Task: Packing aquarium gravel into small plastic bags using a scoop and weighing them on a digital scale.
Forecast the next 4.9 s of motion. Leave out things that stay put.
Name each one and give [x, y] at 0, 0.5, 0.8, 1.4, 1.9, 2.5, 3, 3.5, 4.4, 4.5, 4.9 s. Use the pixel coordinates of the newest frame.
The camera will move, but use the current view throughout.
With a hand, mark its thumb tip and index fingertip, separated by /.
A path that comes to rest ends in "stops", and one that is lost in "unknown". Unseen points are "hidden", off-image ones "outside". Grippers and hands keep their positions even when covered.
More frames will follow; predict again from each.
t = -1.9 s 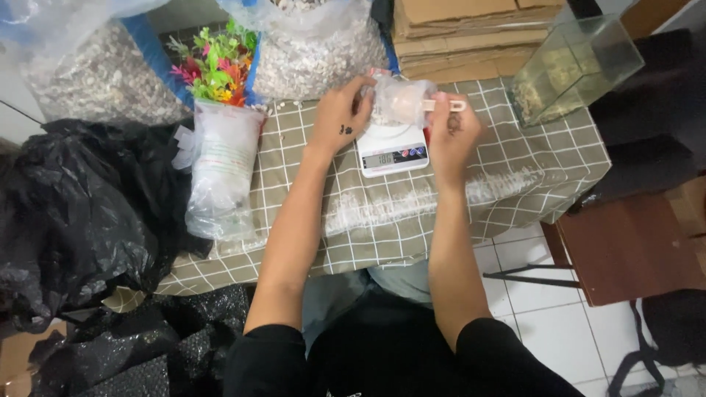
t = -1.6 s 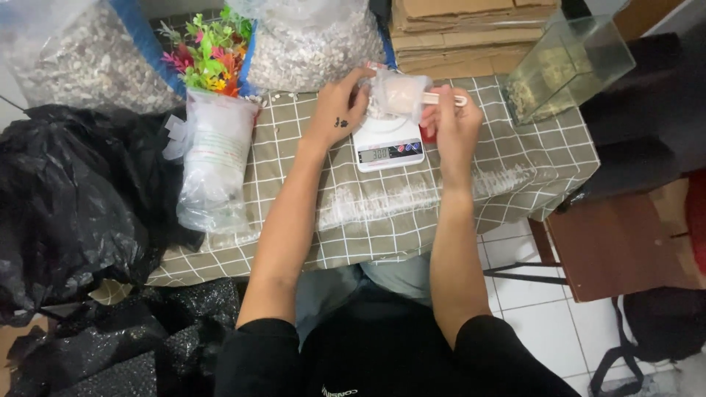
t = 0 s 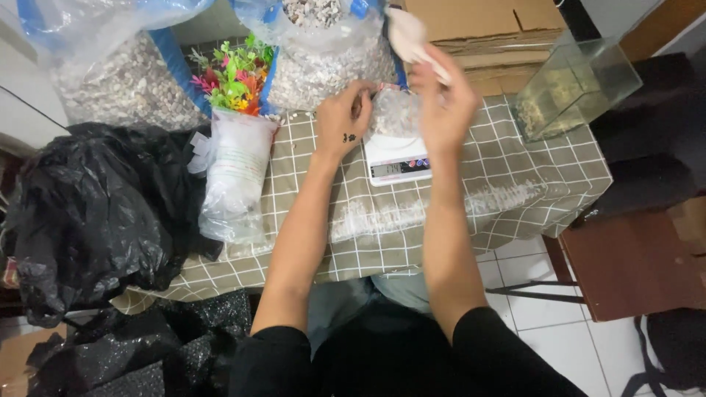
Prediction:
pale pink plastic scoop: [414, 44] [485, 112] [469, 122] [419, 115] [436, 115] [477, 118] [439, 72] [399, 47] [438, 121] [442, 122] [449, 122]
left hand: [366, 93]/[375, 90] [361, 89]/[370, 86] [375, 97]/[381, 94] [383, 128]/[386, 99] [381, 116]/[380, 107] [357, 89]/[364, 89] [349, 84]/[357, 81] [356, 90]/[363, 86] [369, 98]/[377, 95] stops
right hand: [425, 66]/[427, 46] [533, 111]/[509, 112] [511, 111]/[486, 117] [456, 103]/[435, 110] [478, 111]/[454, 115] [528, 124]/[504, 127] [487, 75]/[469, 72] [409, 70]/[409, 49] [473, 111]/[456, 119] [480, 114]/[461, 120] [489, 116]/[467, 123]

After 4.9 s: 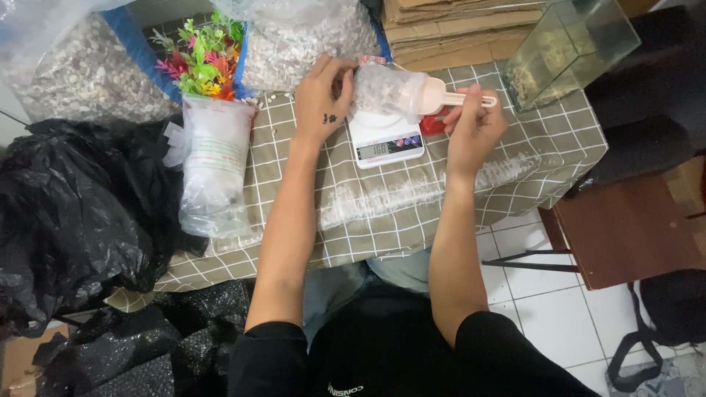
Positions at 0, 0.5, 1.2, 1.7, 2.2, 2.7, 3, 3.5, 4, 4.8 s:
pale pink plastic scoop: [436, 97] [479, 102] [423, 96] [409, 93] [414, 86] [463, 81] [467, 82] [467, 77] outside [476, 72]
left hand: [347, 73]/[355, 68] [347, 72]/[356, 67] [353, 92]/[368, 51] [363, 99]/[366, 65] [368, 97]/[369, 75] [348, 72]/[358, 62] [335, 63]/[338, 39] [307, 51]/[278, 20] [335, 68]/[345, 59] [353, 79]/[362, 67]
right hand: [478, 88]/[455, 97] [536, 104]/[510, 104] [461, 85]/[443, 93] [433, 94]/[425, 90] [454, 76]/[432, 82] [513, 82]/[488, 85] [520, 87]/[492, 87] [520, 90]/[496, 86] outside [525, 68]/[501, 72]

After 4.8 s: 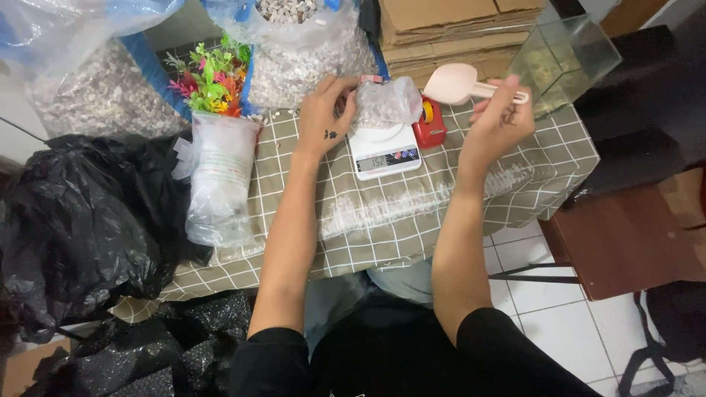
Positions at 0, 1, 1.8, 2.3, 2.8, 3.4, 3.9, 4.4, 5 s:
pale pink plastic scoop: [466, 86] [403, 105] [448, 72] [385, 35] [483, 82] [453, 100] [477, 98] [494, 91] [488, 86]
small clear plastic bag of gravel: [386, 104] [381, 106] [372, 107] [372, 107] [374, 92] [359, 81] [399, 94] stops
left hand: [351, 94]/[360, 83] [364, 109]/[359, 104] [292, 80]/[310, 71] [298, 82]/[312, 73] [371, 94]/[375, 82] [360, 87]/[345, 66] [320, 69]/[321, 50] [329, 70]/[333, 57] [403, 136]/[384, 72]
right hand: [511, 81]/[489, 86] [443, 92]/[424, 99] [501, 68]/[479, 67] [403, 48]/[406, 30] [530, 98]/[510, 91] [494, 103]/[475, 101] [515, 110]/[498, 106] [536, 112]/[519, 101] [527, 111]/[513, 97]

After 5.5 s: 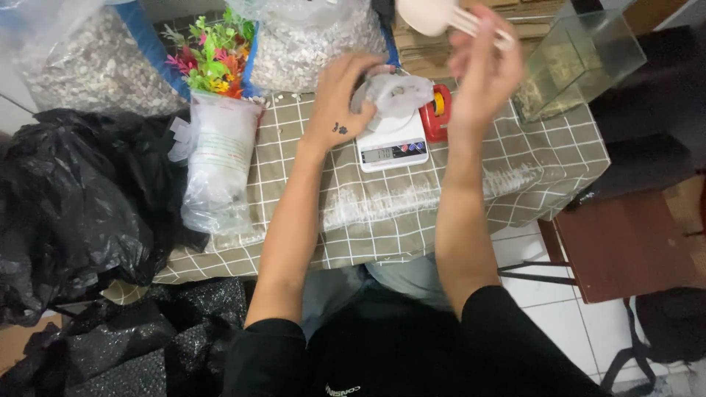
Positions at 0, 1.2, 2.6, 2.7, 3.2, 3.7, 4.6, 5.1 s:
pale pink plastic scoop: [443, 13] [402, 2] outside outside [471, 57] [462, 73] [469, 82] [461, 81]
small clear plastic bag of gravel: [394, 96] [385, 97] [385, 97] [385, 97] [384, 82] [380, 82] [384, 100] [384, 100]
left hand: [376, 101]/[386, 62] [318, 71]/[324, 59] [335, 64]/[348, 74] [353, 73]/[367, 74] [372, 80]/[374, 71] [370, 83]/[379, 70] [324, 77]/[337, 51] [319, 65]/[333, 48]
right hand: [487, 28]/[478, 10] [442, 0]/[435, 5] outside outside [502, 77]/[494, 66] [499, 91]/[487, 81] [505, 100]/[494, 90] [500, 99]/[486, 89]

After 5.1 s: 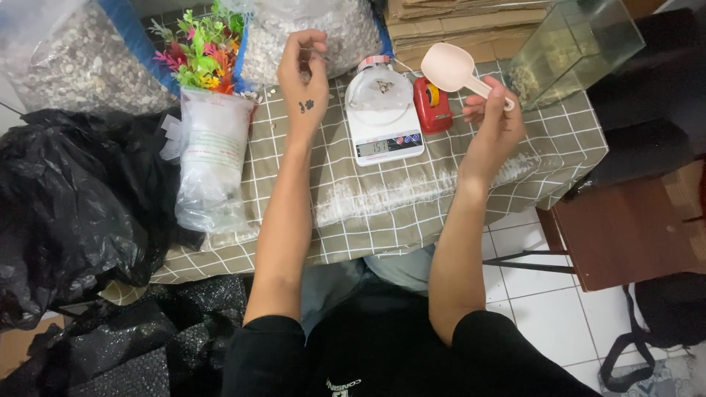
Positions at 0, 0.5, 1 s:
left hand: [312, 59]/[326, 41] [309, 62]/[322, 42] [347, 62]/[354, 53]
right hand: [498, 91]/[484, 81] [499, 82]/[485, 70] [514, 75]/[492, 69]

